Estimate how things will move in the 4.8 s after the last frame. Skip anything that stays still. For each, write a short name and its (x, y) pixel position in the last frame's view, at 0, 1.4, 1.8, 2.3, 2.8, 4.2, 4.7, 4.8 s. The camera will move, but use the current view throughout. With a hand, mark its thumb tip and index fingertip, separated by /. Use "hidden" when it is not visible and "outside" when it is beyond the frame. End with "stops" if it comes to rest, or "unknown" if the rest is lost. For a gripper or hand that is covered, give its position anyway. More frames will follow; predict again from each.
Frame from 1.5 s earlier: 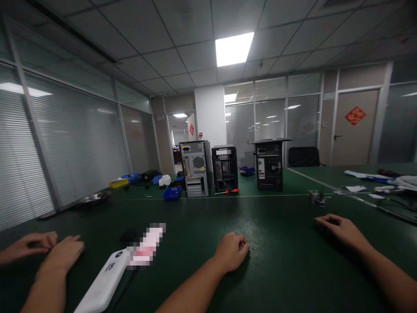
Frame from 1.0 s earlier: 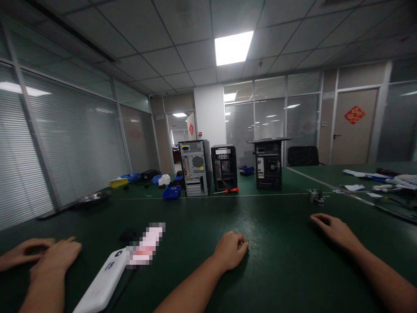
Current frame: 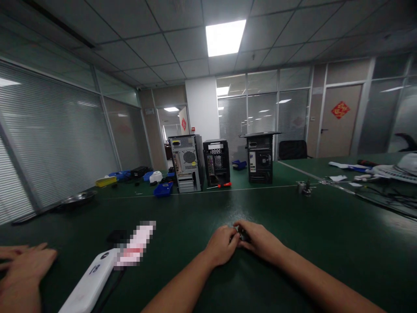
small silver metal cylinder: (242, 234) hidden (306, 213) (307, 210) (304, 209) stops
right hand: (241, 244)/(233, 228) (301, 205)/(298, 209) (317, 195)/(314, 196) (306, 203)/(303, 200) (304, 206)/(302, 205) stops

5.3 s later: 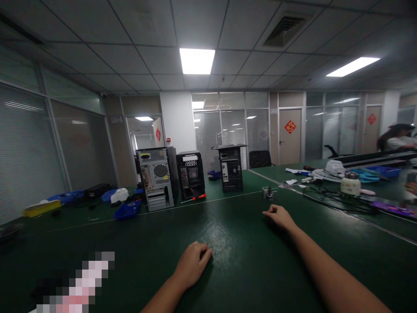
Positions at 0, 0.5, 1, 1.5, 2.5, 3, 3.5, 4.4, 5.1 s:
small silver metal cylinder: hidden hidden hidden (213, 245) hidden hidden (274, 215) (276, 212) (272, 215)
right hand: (265, 213)/(269, 216) (263, 213)/(260, 213) (228, 236)/(224, 236) (214, 260)/(209, 243) (245, 217)/(245, 218) (267, 212)/(266, 213) (276, 203)/(275, 202) (274, 209)/(272, 209) (274, 209)/(271, 209)

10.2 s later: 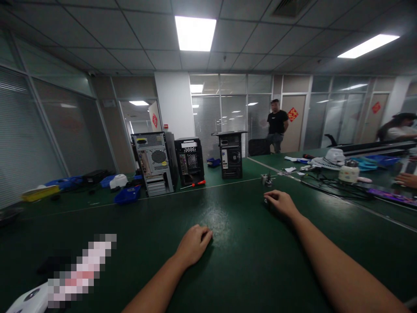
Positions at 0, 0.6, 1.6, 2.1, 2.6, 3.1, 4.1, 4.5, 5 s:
small silver metal cylinder: (267, 201) (266, 201) (266, 204) (266, 204) (263, 203) (263, 203) hidden hidden (211, 226)
right hand: (266, 197)/(264, 196) (266, 197)/(264, 197) (264, 199)/(264, 197) (267, 195)/(266, 194) (264, 200)/(262, 198) (263, 200)/(261, 198) (262, 200)/(260, 200) (258, 201)/(254, 202) (213, 235)/(207, 223)

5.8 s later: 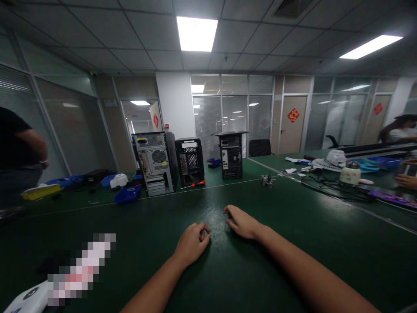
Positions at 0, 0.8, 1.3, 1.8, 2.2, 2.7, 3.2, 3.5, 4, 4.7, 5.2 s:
right hand: (228, 221)/(224, 214) (237, 207)/(237, 208) (269, 196)/(267, 198) (271, 196)/(269, 198) (275, 189)/(275, 187) (272, 197)/(269, 194) (271, 199)/(270, 198) (273, 196)/(275, 200) (272, 197)/(271, 198) (273, 197)/(270, 196) (270, 196)/(270, 198)

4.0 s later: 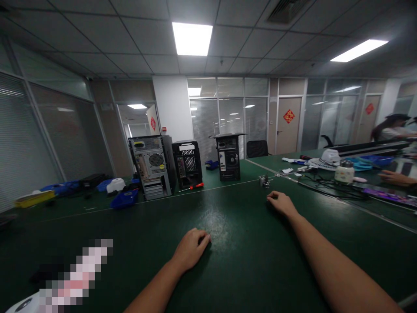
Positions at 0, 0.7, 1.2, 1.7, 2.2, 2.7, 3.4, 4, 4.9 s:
small silver metal cylinder: (269, 199) (270, 199) hidden hidden hidden hidden (220, 221) (211, 230) (252, 211)
left hand: (210, 235)/(209, 246) (210, 236)/(209, 245) (210, 236)/(209, 244) (210, 236)/(209, 245) (210, 235)/(208, 244) (209, 233)/(209, 244) (207, 236)/(207, 238) (209, 230)/(209, 243) (210, 232)/(211, 239)
right hand: (269, 198)/(268, 199) (270, 198)/(267, 197) (267, 197)/(267, 199) (269, 197)/(266, 197) (264, 196)/(260, 194) (211, 239)/(206, 226) (221, 229)/(217, 222) (209, 236)/(209, 232) (263, 195)/(262, 197)

